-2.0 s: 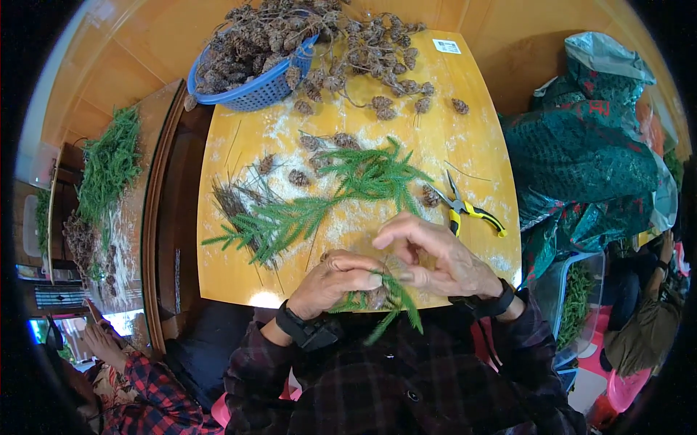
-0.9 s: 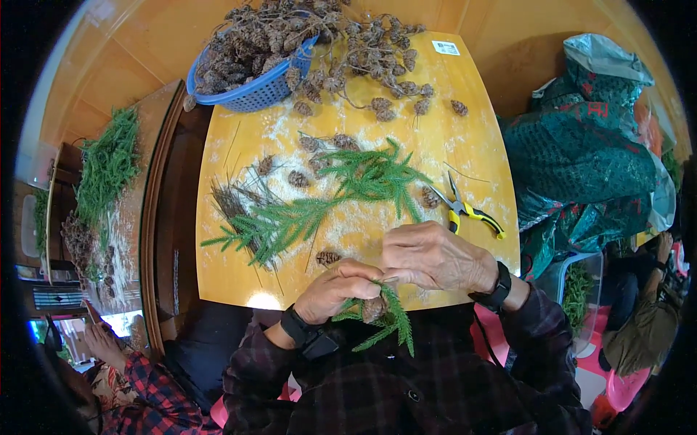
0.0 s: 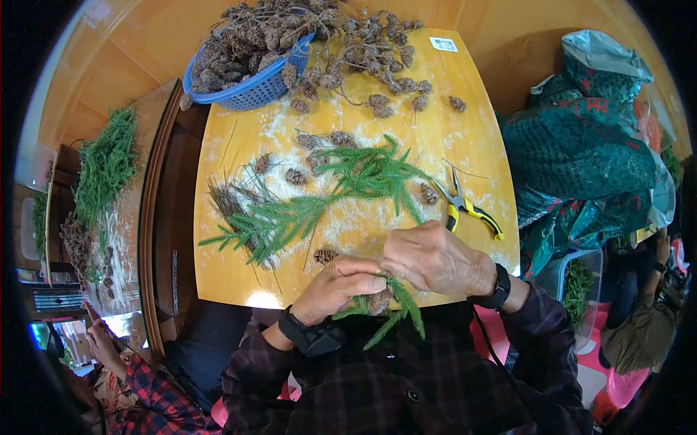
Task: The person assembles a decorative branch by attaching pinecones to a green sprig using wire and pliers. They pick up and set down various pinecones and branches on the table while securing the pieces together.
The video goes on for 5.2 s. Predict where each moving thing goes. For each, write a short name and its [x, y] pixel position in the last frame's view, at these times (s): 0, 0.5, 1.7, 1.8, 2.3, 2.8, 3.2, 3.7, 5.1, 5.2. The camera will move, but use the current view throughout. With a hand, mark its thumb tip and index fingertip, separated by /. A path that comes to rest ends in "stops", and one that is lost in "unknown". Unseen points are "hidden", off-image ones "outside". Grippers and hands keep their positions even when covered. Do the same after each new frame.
green sprig with attached pinecone: [389, 298] [388, 278] [387, 270] [385, 268] [373, 260] [366, 254] [367, 254] [369, 268] [368, 274] [369, 274]
yellow and black pliers: [458, 203] [458, 203] [433, 251] [426, 248] [404, 236] [408, 250] [420, 254] [415, 258] [445, 176] [436, 216]
left hand: [380, 286]/[387, 282] [382, 270]/[384, 278] [373, 258]/[379, 267] [370, 256]/[375, 265] [360, 249]/[364, 258] [357, 248]/[361, 238] [357, 247]/[357, 236] [364, 261]/[361, 250] [352, 258]/[364, 253] [353, 260]/[364, 254]
right hand: [387, 267]/[406, 261] [454, 231]/[472, 200] [435, 260]/[449, 244] [434, 258]/[444, 243] [420, 247]/[426, 230] [419, 270]/[423, 249] [423, 279]/[425, 271] [425, 282]/[429, 269] [445, 194]/[448, 188] [436, 239]/[441, 232]

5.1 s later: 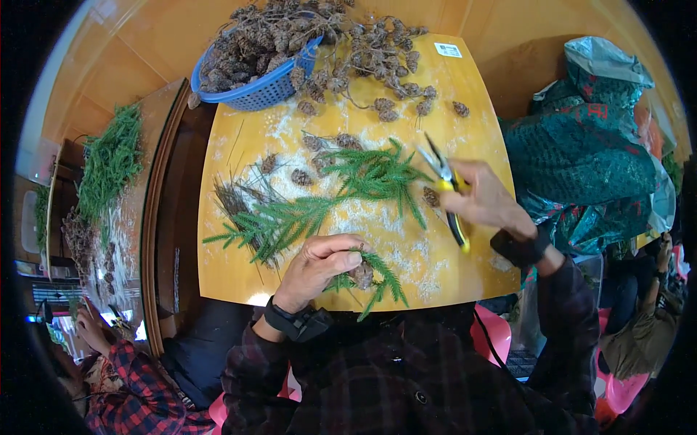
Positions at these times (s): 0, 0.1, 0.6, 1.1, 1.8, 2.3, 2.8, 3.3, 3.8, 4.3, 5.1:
green sprig with attached pinecone: [370, 274] [371, 274] [379, 304] [376, 302] [381, 280] [383, 271] [503, 188] hidden hidden hidden hidden
yellow and black pliers: [446, 179] [437, 217] [417, 286] [420, 290] [456, 167] stops
loose green sprig: [364, 163] [364, 163] [364, 163] [364, 163] [364, 163] [364, 163] [364, 163] [364, 163] [367, 164] [393, 115] [382, 172]
left hand: [354, 258]/[366, 253] [356, 260]/[366, 254] [367, 285]/[378, 275] [368, 288]/[380, 280] [361, 263]/[375, 261] [362, 257]/[368, 247] [381, 249]/[383, 235] [389, 267]/[396, 256] [381, 279]/[387, 268] [366, 271]/[372, 265] [311, 154]/[317, 136]
right hand: [447, 197]/[450, 191] [437, 240]/[442, 233] [425, 308]/[428, 297] [427, 310]/[431, 301] [452, 174]/[463, 159] [419, 217]/[418, 202] [508, 202]/[503, 193] [591, 258]/[596, 262] [396, 186]/[397, 173] [417, 132]/[416, 145] [409, 187]/[408, 153]

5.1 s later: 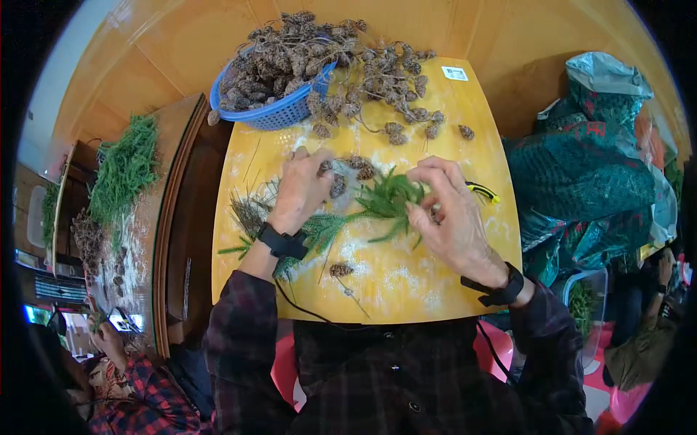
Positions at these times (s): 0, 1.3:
small brown pinecone: [325, 166] [394, 262]
left hand: [326, 174]/[332, 158] [380, 256]/[381, 248]
right hand: [417, 208]/[417, 177] [395, 251]/[397, 249]

